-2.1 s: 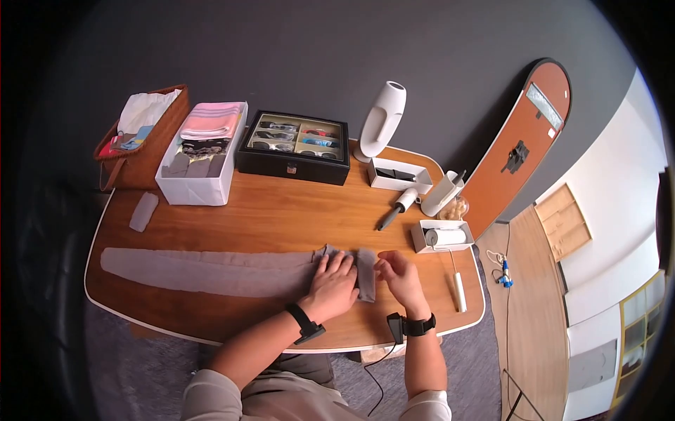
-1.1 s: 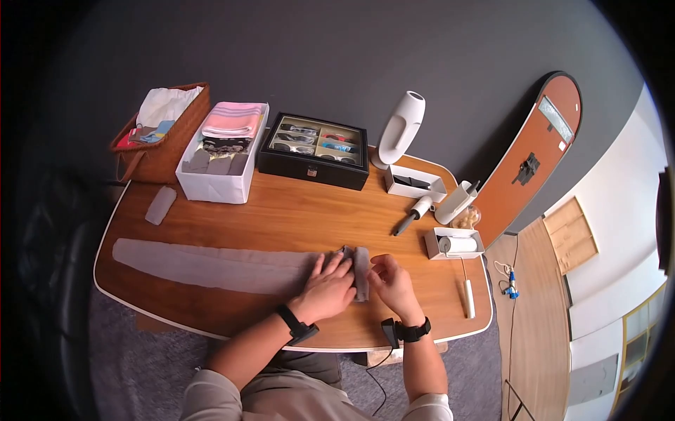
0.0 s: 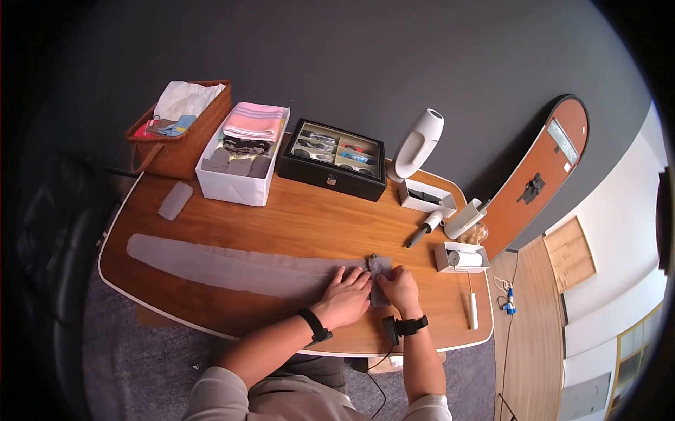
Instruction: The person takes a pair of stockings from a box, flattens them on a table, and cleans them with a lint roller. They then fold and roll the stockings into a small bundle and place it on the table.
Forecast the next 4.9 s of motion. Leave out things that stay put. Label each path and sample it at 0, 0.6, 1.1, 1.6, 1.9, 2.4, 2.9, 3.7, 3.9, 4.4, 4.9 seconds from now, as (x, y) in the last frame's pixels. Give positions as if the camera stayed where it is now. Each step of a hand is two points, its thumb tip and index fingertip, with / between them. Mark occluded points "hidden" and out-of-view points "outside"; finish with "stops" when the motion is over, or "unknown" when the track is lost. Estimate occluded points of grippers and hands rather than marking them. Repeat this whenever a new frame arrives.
gray stockings: (266, 274) (259, 271) (266, 270) (258, 267) (250, 266) (257, 266) (262, 268) (248, 266) (251, 265) (258, 266) (249, 266)
left hand: (366, 302)/(368, 282) (333, 284)/(334, 261) (341, 290)/(347, 272) (337, 293)/(343, 276) (321, 289)/(324, 271) (333, 300)/(338, 277) (338, 291)/(337, 265) (300, 284)/(299, 262) (314, 285)/(314, 262) (326, 292)/(316, 264) (324, 274)/(311, 257)
right hand: (378, 277)/(391, 277) (368, 275)/(366, 262) (379, 273)/(385, 271) (355, 277)/(361, 275) (359, 270)/(357, 262) (353, 278)/(349, 259) (355, 273)/(373, 275) (353, 251)/(350, 248) (332, 266)/(330, 247) (348, 260)/(354, 250) (335, 267)/(332, 253)

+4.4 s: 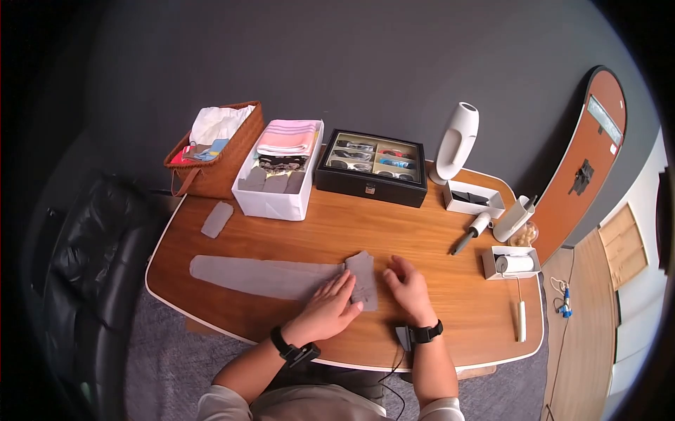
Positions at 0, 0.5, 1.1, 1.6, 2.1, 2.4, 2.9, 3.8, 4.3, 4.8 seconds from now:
gray stockings: (292, 280) (284, 280) (275, 276) (282, 278) (270, 277) (291, 273) (287, 268) (287, 257) (310, 252) (325, 264)
left hand: (360, 305)/(352, 277) (359, 288)/(347, 270) (336, 293)/(330, 275) (340, 283)/(333, 268) (318, 283)/(311, 265) (343, 296)/(338, 280) (329, 283)/(315, 266) (325, 277)/(313, 265) (305, 269)/(302, 255) (326, 288)/(327, 269)
right hand: (386, 272)/(393, 260) (370, 280)/(368, 265) (361, 283)/(363, 266) (356, 293)/(355, 263) (356, 287)/(356, 265) (356, 284)/(359, 269) (352, 295)/(350, 266) (353, 290)/(359, 270) (351, 291)/(356, 271) (350, 293)/(350, 270)

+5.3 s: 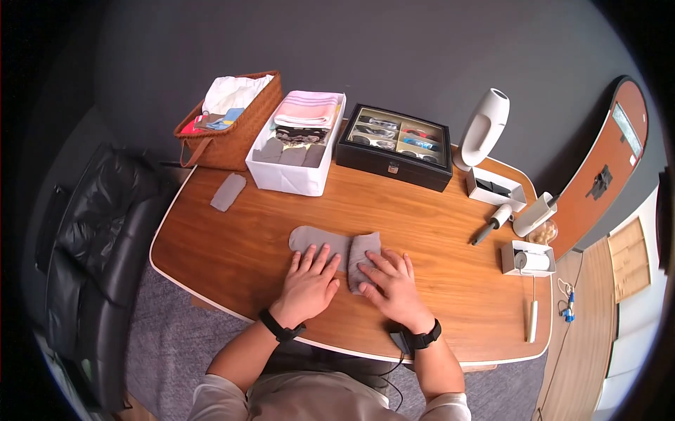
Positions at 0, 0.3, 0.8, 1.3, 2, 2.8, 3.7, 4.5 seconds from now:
gray stockings: (344, 254) (343, 254) (347, 259) (330, 256) (348, 261) (330, 245) (310, 236) (302, 232)
left hand: (336, 282)/(336, 256) (339, 287)/(343, 263) (338, 296)/(342, 275) (328, 285)/(332, 259) (344, 272)/(337, 251) (327, 256)/(318, 236) (300, 241)/(294, 223) (317, 252)/(304, 223)
right hand: (365, 287)/(364, 267) (375, 248)/(372, 234) (374, 252)/(379, 245) (344, 277)/(343, 247) (397, 249)/(402, 242) (388, 250)/(391, 244) stops

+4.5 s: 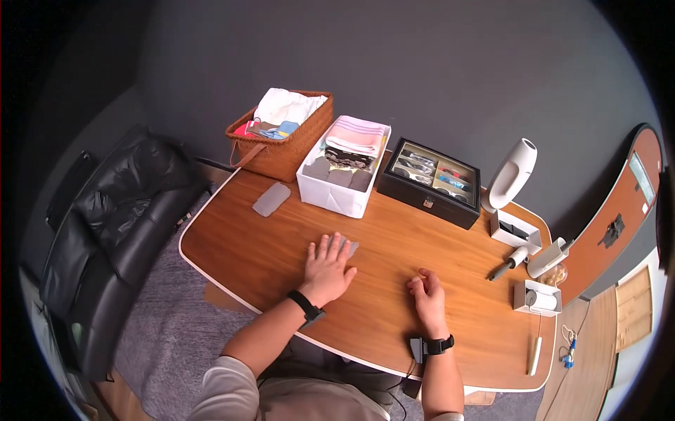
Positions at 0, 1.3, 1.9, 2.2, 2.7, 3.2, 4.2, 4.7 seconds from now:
gray stockings: (342, 248) (285, 200) (276, 206) stops
gray stockings: (360, 181) (360, 181) (360, 181) (360, 181) (360, 181) (360, 181) (389, 280) (376, 280)
left hand: (352, 269)/(345, 240) (296, 211)/(287, 191) (361, 180)/(354, 185) (358, 181)/(349, 176) (361, 184)/(347, 181) (358, 190)/(347, 179) (390, 265)/(402, 262) (377, 261)/(382, 257)
right hand: (416, 279)/(419, 271) (415, 277)/(420, 271) (414, 276)/(422, 271) (416, 275)/(423, 269) (415, 276)/(422, 269) (416, 276)/(423, 269) (413, 277)/(403, 282) (403, 277)/(402, 272)

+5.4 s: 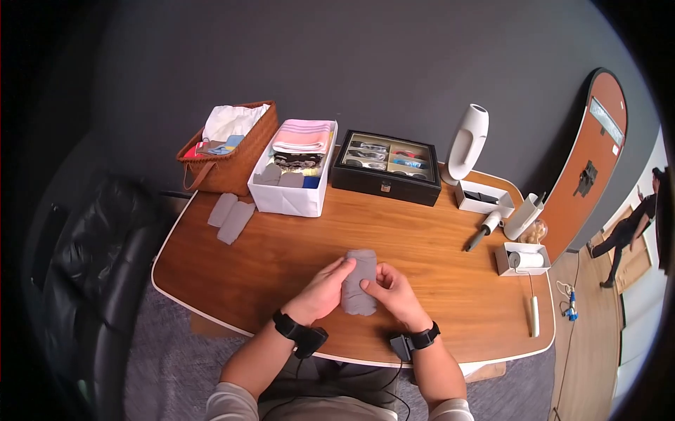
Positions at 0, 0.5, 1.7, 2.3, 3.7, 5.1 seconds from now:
gray stockings: (359, 282) (352, 290) (324, 277) (290, 269) (287, 270) (310, 286)
left hand: (348, 258)/(365, 258) (320, 263)/(354, 292) (272, 268)/(266, 253) (277, 267)/(268, 258) (247, 268)/(238, 249) (222, 267)/(214, 246)
right hand: (361, 281)/(364, 276) (361, 297)/(355, 280) (370, 285)/(373, 271) (303, 292)/(299, 283) (332, 295)/(332, 288) (414, 275)/(426, 280)

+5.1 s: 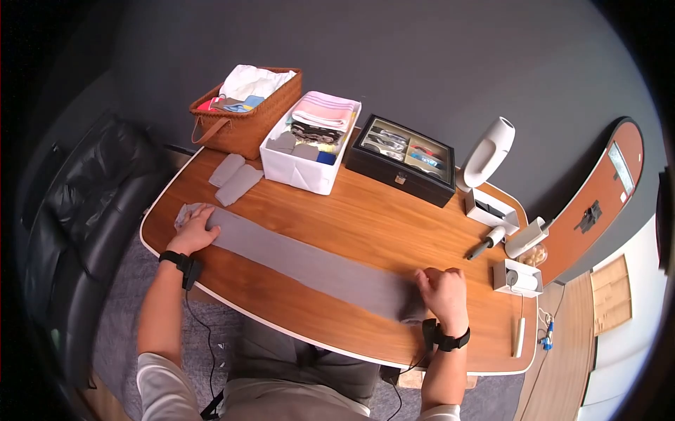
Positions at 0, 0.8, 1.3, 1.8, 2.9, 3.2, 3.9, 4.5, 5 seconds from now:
gray stockings: (306, 265) (300, 253) (301, 255) (298, 259) (320, 266) (325, 267) (329, 272) (337, 278) (339, 279)
left hand: (217, 230)/(212, 207) (193, 223)/(189, 203) unknown
right hand: (418, 274)/(428, 280) (424, 281)/(431, 281) (412, 292)/(422, 281) (412, 288)/(423, 291) (481, 310)/(490, 298) (463, 309)/(472, 298) (492, 311)/(497, 302) (481, 312)/(486, 307) (449, 285)/(452, 282)

